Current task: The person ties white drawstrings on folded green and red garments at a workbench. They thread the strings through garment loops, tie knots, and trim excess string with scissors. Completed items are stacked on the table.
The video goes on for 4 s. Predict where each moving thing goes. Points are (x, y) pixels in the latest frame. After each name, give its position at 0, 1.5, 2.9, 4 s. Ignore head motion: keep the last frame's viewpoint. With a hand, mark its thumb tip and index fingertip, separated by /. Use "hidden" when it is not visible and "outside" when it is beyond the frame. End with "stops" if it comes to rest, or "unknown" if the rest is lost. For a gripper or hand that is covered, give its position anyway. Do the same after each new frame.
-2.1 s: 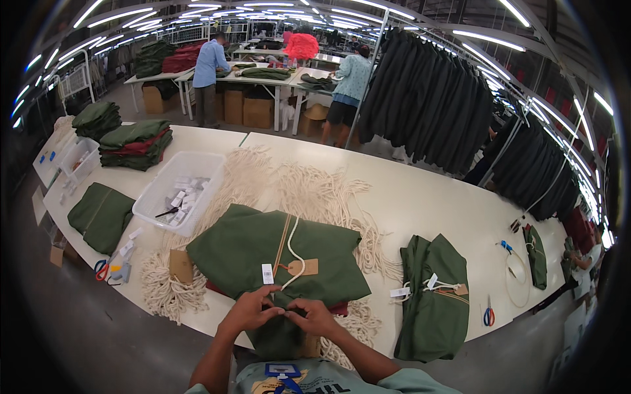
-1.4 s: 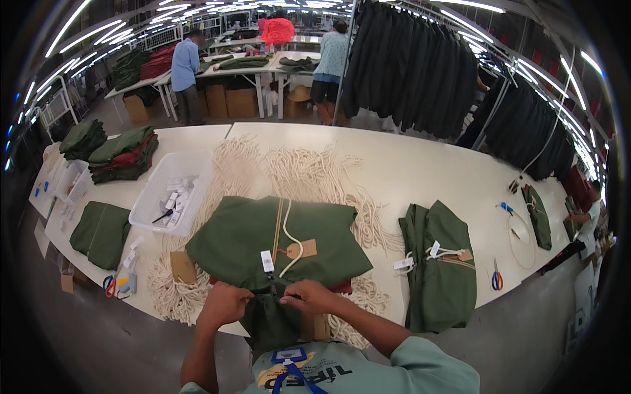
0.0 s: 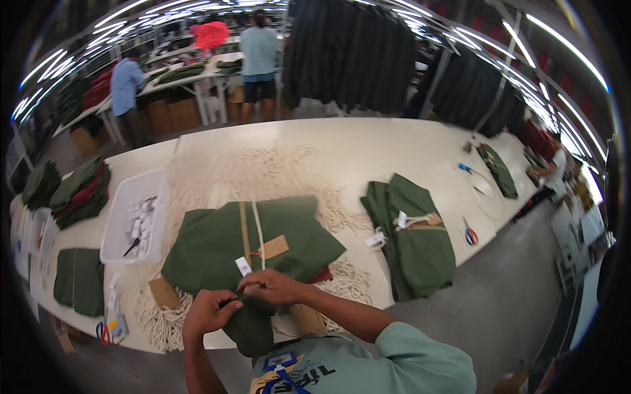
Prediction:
green hooded jacket with tags: (250, 256) (279, 252) (272, 259) (269, 251)
left hand: (239, 306)/(236, 305) (262, 287)/(261, 281) (232, 278)/(241, 275) (221, 293)/(212, 292)
right hand: (249, 292)/(252, 292) (264, 291)/(273, 291) (276, 301)/(283, 300) (247, 276)/(259, 282)

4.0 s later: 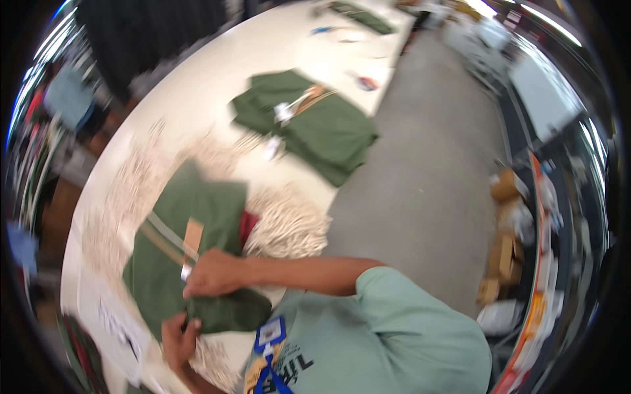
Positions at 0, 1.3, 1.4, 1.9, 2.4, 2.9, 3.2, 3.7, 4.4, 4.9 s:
green hooded jacket with tags: (185, 251) (176, 269) (176, 270) (178, 270) (180, 268) (180, 266) (182, 265) (182, 264) (183, 247) (184, 248)
left hand: (194, 324)/(189, 329) (231, 292)/(228, 288) (229, 290)/(227, 286) (220, 288)/(218, 283) (225, 279)/(223, 275) (221, 280)/(219, 276) (214, 285)/(211, 279) (213, 286)/(213, 282) (193, 291)/(193, 286) (190, 299)/(189, 295)
right hand: (190, 293)/(205, 285) (243, 275)/(239, 268) (240, 276)/(235, 269) (239, 266)/(238, 262) (223, 272)/(223, 266) (223, 272)/(223, 268) (221, 267)/(220, 264) (223, 271)/(220, 267) (207, 276)/(209, 272) (207, 280)/(208, 276)

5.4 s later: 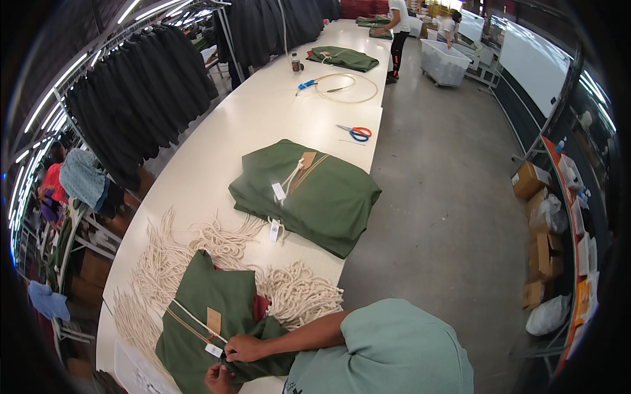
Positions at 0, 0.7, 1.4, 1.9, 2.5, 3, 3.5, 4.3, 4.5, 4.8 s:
green hooded jacket with tags: (209, 327) (209, 346) (209, 361) (212, 353) (208, 352) (206, 355) (204, 353) (203, 354) (200, 357) (190, 368)
white drawstring: (202, 324) (206, 327) (207, 335) (206, 332) (212, 327) (217, 329) (213, 330) (208, 341) (208, 335) (211, 358)
long metal threading needle: hidden (227, 368) (209, 373) (218, 365) (216, 359) (212, 355) (204, 358) (166, 326) (159, 319) (172, 328)
left hand: (223, 366)/(223, 363) (216, 371)/(219, 371) (196, 378)/(200, 376) (202, 372)/(202, 367) (230, 362)/(227, 355) (229, 364)/(229, 358) (220, 360)/(221, 356) (157, 333)/(161, 336) (152, 319)/(158, 323) outside/(244, 390)
right hand: (229, 360)/(232, 356) (279, 340)/(284, 331) (247, 354)/(236, 346) (236, 362)/(243, 359) (236, 356)/(241, 356) (234, 360)/(238, 360) (227, 362)/(232, 361) (288, 386)/(300, 378) outside/(293, 386) outside

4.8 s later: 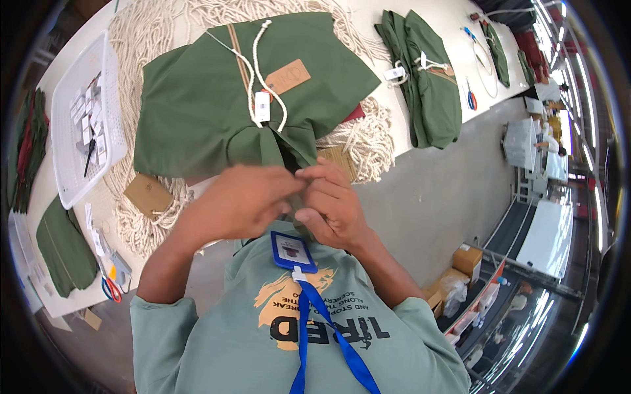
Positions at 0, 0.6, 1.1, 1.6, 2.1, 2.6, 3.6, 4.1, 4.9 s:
green hooded jacket with tags: (251, 103) (249, 104) (241, 107) (237, 106) stops
white drawstring: (252, 98) (252, 98) (252, 98) (251, 114) (250, 112) (252, 100) (287, 105) (297, 105) (307, 134)
long metal threading needle: (220, 41) (220, 41) (220, 41) (220, 41) (220, 41) (220, 41) (282, 58) (286, 59) (375, 62)
left hand: (283, 205)/(296, 187) (292, 219)/(281, 215) (308, 237)/(293, 248) (311, 248)/(303, 247) (303, 250)/(296, 251) (298, 246)/(292, 246) (287, 114)/(282, 107) (294, 119)/(297, 114) (301, 153)/(305, 156)
right hand: (290, 215)/(309, 207) (290, 216)/(306, 205) (300, 201)/(316, 190) (252, 83)/(247, 76) (241, 78)/(241, 77) (240, 65)/(242, 63) (278, 80)/(280, 81) (281, 29)/(277, 41) (371, 18)/(366, 24)

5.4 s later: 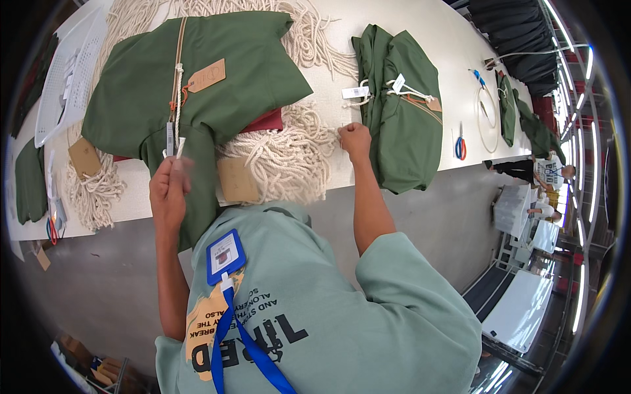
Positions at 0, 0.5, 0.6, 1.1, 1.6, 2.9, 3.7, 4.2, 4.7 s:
white drawstring: (180, 146) (208, 143) (211, 145) (210, 142) (183, 129) (178, 132) (173, 121) (181, 131) (180, 135)
left hand: (178, 161)/(191, 165) (202, 152)/(209, 163) (203, 152)/(209, 163) (200, 156)/(203, 156) (166, 131)/(177, 133) (188, 147)/(189, 146) (166, 130)/(169, 125) (178, 135)/(181, 137) (174, 139)/(180, 134)
right hand: (340, 130)/(343, 134) (257, 138)/(252, 115) (225, 150)/(215, 125) (226, 131)/(221, 123) (200, 134)/(202, 138) (186, 148)/(191, 145) (172, 125)/(175, 134) (189, 129)/(188, 135) (186, 133)/(184, 130)

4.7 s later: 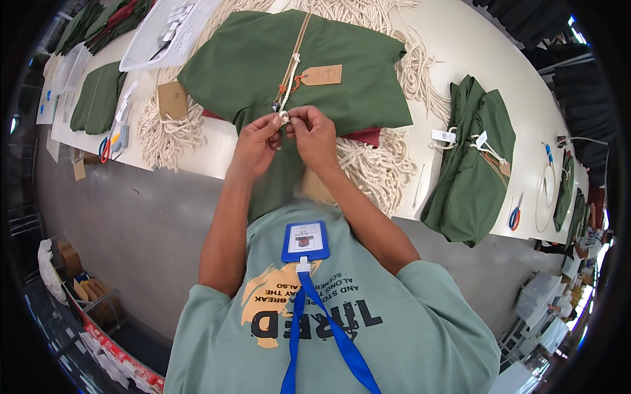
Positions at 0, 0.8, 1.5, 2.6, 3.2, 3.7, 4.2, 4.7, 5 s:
white drawstring: (284, 117) (300, 130) (300, 128) (292, 144) (315, 133) (315, 128) (314, 131) (302, 135) (289, 135)
left hand: (277, 118)/(284, 116) (291, 133)/(294, 131) (292, 129)/(294, 130) (296, 116)/(282, 138) (309, 135)/(305, 143) (312, 134)/(313, 132) (309, 133)/(314, 124) (304, 140)/(307, 137) (286, 147)/(284, 148)
right hand: (290, 117)/(289, 114) (312, 126)/(311, 127) (312, 131)/(313, 124) (297, 151)/(306, 153) (316, 141)/(320, 122) (322, 133)/(321, 123) (317, 140)/(319, 120) (305, 150)/(305, 148) (289, 161)/(296, 167)

